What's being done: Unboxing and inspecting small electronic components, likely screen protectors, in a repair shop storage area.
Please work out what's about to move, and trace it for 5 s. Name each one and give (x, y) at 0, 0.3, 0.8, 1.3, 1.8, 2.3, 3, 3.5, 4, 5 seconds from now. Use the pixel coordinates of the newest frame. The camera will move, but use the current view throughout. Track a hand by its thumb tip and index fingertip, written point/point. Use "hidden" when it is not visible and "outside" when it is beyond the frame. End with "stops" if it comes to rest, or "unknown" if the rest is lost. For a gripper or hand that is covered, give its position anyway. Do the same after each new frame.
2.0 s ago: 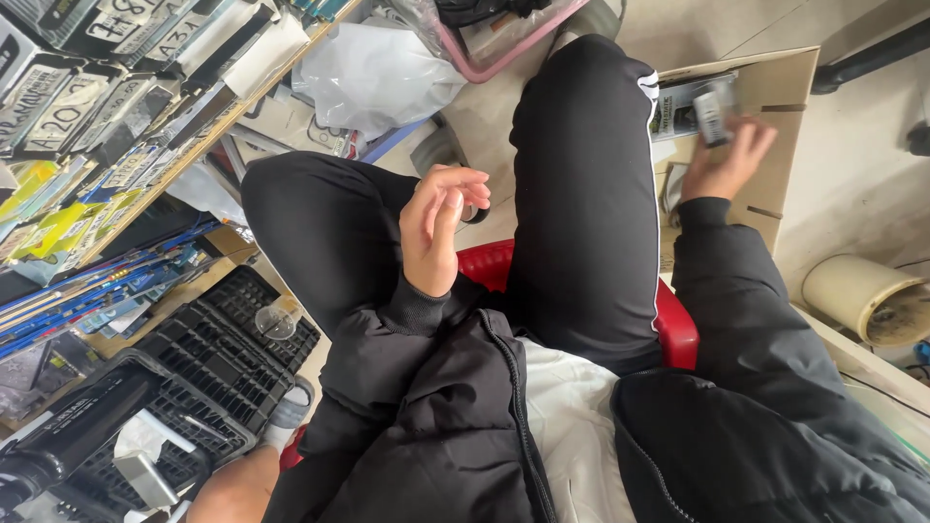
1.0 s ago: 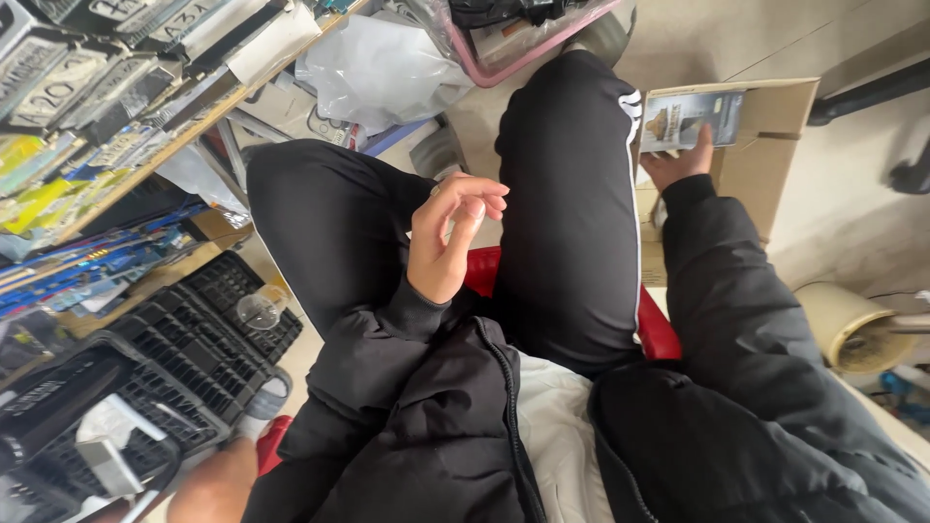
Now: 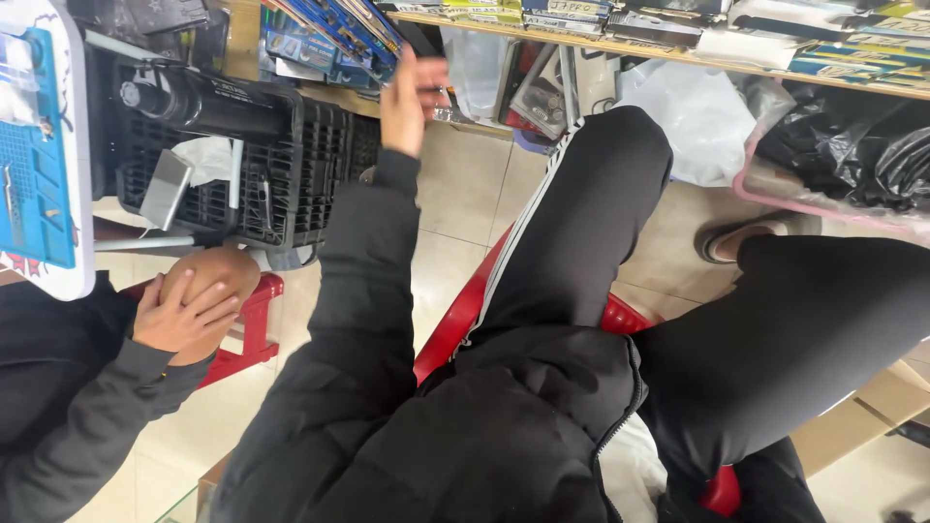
anti-static tempered glass box: hidden hidden (374, 117) (843, 194) (894, 235) (897, 240) (844, 268) (839, 320) outside outside
left hand: (406, 57)/(450, 69) (401, 12)/(426, 34) (360, 176)/(361, 160) (712, 213)/(719, 210) (757, 242)/(749, 268) (731, 232)/(752, 246) (713, 201)/(745, 201) (717, 243)/(742, 233) (753, 246)/(742, 217) (749, 258)/(729, 208)
right hand: (758, 297)/(763, 295) (768, 321)/(778, 316) (792, 370)/(800, 365) (865, 280)/(834, 231) (862, 270)/(848, 237) (881, 269)/(873, 240) (786, 274)/(870, 258) (746, 293)/(905, 230) (918, 337)/outside outside

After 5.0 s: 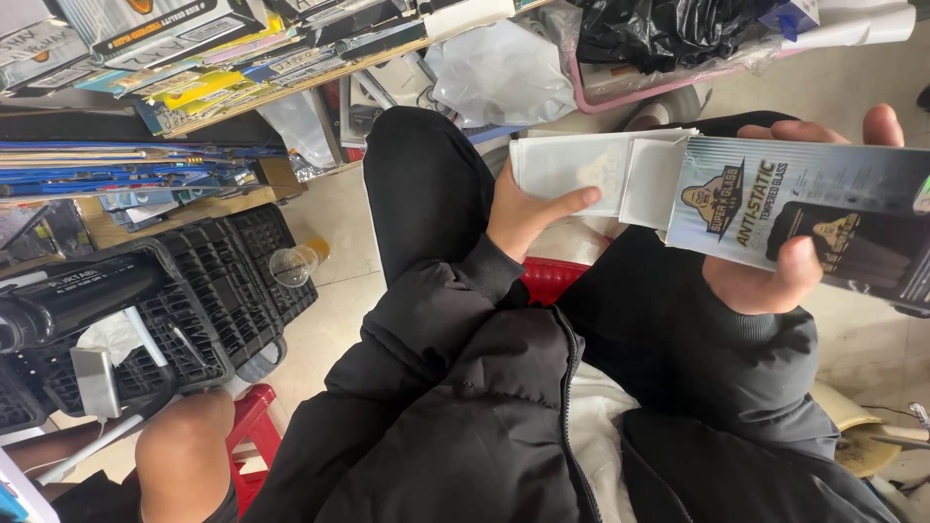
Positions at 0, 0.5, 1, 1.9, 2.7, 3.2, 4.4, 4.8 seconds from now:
anti-static tempered glass box: (806, 215) (833, 227) (876, 246) (771, 261) stops
stack of white sleeved screen protectors: (581, 177) (620, 184) (619, 181) (622, 184) (626, 281) (561, 235) (548, 261) (550, 269)
single white protective sleeve: hidden hidden hidden hidden hidden hidden (587, 226) (569, 240)
left hand: (591, 191)/(563, 146) (600, 207)/(586, 156) (603, 205)/(588, 162) (627, 216)/(591, 156) (611, 272)/(602, 202) (573, 245)/(542, 177) (567, 237)/(562, 193) (582, 252)/(582, 224)
right hand: (817, 234)/(900, 126) (925, 286)/(910, 177) (879, 246)/(879, 213) (751, 301)/(732, 302) (652, 274)/(666, 234) (594, 235)/(609, 226) (630, 201)/(639, 183) (616, 191)/(613, 192)

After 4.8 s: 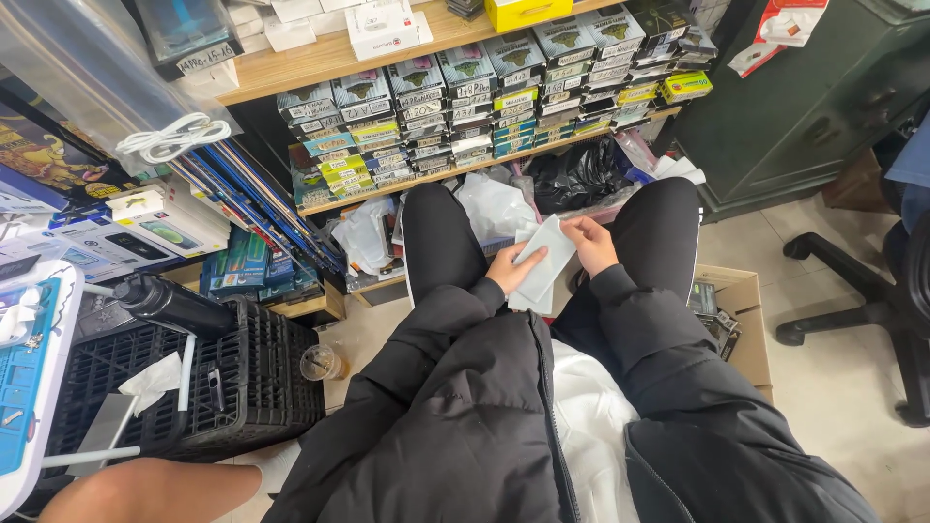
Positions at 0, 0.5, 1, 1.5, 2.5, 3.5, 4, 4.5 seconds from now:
black screen protector with gold logo: hidden (586, 213) (582, 210) (548, 221) (536, 216) (558, 229) (557, 221) (547, 214)
single white protective sleeve: (542, 259) (545, 251) (529, 238) (516, 228) (509, 225) (526, 235) (521, 232) (513, 226)
left hand: (548, 249)/(548, 246) (544, 246)/(544, 243) (532, 235)/(532, 236) (524, 234)/(522, 233) (519, 230)/(518, 230) (534, 241)/(535, 241) (529, 236)/(531, 234) (521, 233)/(523, 233)
right hand: (563, 221)/(563, 226) (587, 215)/(586, 219) (607, 202)/(602, 202) (554, 225)/(551, 201) (530, 249)/(524, 224) (562, 220)/(575, 190) (548, 230)/(549, 207) (530, 251)/(522, 229)

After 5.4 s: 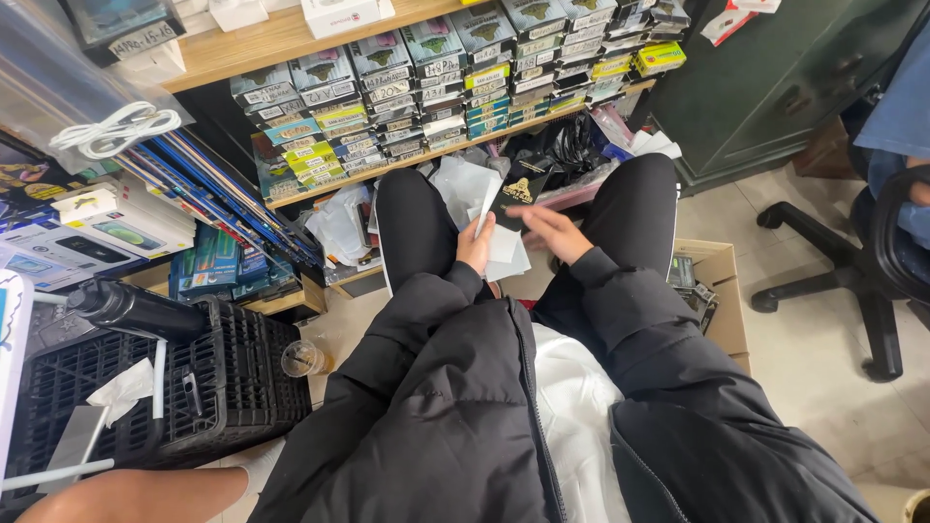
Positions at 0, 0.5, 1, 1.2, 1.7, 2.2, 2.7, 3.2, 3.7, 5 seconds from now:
black screen protector with gold logo: (517, 195) (519, 196) (532, 204) (527, 194) (530, 206) (521, 192) (519, 184) (534, 196) stops
single white protective sleeve: (487, 208) (489, 209) (501, 212) (495, 209) (501, 211) (491, 204) (487, 203) (501, 207) stops
left hand: (496, 212)/(495, 211) (501, 213)/(500, 212) (510, 216)/(510, 214) (502, 214)/(504, 212) (509, 215)/(510, 214) (501, 207)/(500, 205) (497, 208)/(500, 207) (510, 212)/(512, 210) (513, 215)/(515, 213) (517, 215)/(519, 213)
right hand: (522, 211)/(510, 207) (509, 232)/(501, 205) (535, 199)/(556, 164) (510, 236)/(501, 209) (534, 206)/(544, 174) (537, 202)/(533, 182) (509, 231)/(500, 211) (531, 206)/(542, 168) (538, 197)/(554, 160) (547, 194)/(567, 159)

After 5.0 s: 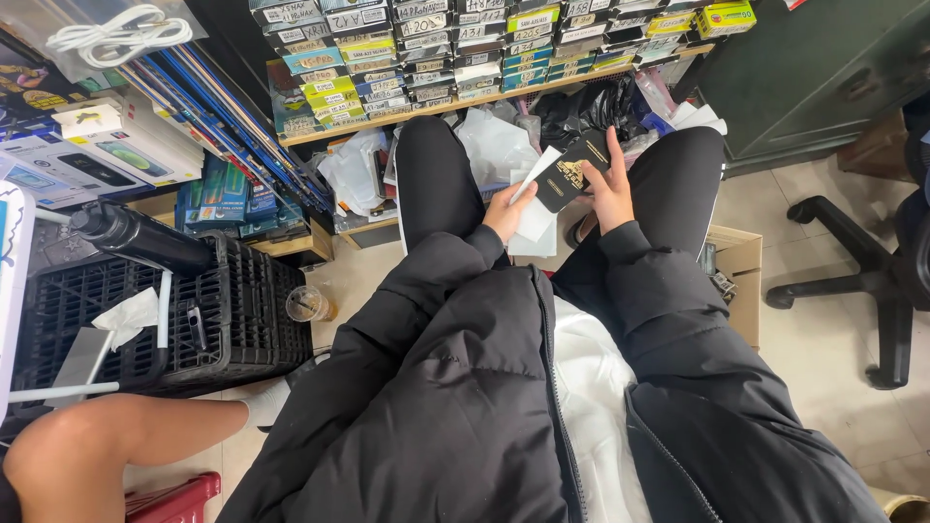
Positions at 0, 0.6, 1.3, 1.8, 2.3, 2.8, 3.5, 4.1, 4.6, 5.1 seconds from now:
single white protective sleeve: (533, 177) (532, 175) (523, 177) (528, 178) (521, 173) (530, 189) (535, 229) (541, 245) (540, 243) (526, 239)
left hand: (546, 183)/(546, 181) (542, 181)/(541, 179) (531, 187)/(531, 185) (537, 188)/(536, 184) (532, 183)/(528, 179) (542, 186)/(539, 183) (530, 183)/(516, 182) (540, 196)/(535, 197) (540, 199)/(540, 204) (536, 195)/(532, 201)
right hand: (582, 164)/(609, 127) (576, 166)/(601, 130) (562, 174)/(583, 136) (577, 163)/(604, 126) (552, 181)/(552, 155) (562, 174)/(563, 167) (577, 166)/(585, 162) (579, 163)/(585, 147) (576, 168)/(579, 163) (576, 167)/(578, 156)

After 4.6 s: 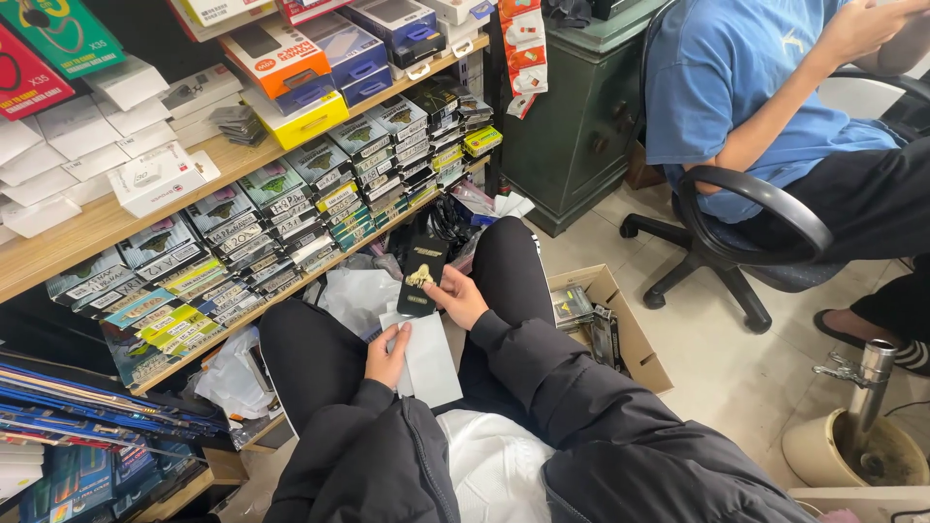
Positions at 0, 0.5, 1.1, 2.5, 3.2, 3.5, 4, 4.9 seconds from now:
black screen protector with gold logo: (421, 276) (419, 280) (417, 282) (417, 295) hidden hidden hidden hidden
single white protective sleeve: (430, 360) (418, 363) (414, 364) (420, 354) (444, 277) (581, 270) (599, 388) (596, 386)
left hand: (410, 324)/(415, 326) (406, 322)/(409, 327) (401, 319)/(406, 324) (410, 318)/(407, 320) (390, 321)/(403, 322) (399, 323)/(411, 325) stops
right hand: (428, 285)/(429, 280) (422, 288)/(421, 279) (422, 292)/(420, 285) (420, 309)/(419, 268) (467, 260)/(468, 247) (609, 267)/(608, 261) (614, 382)/(614, 373) (615, 360)/(619, 356)

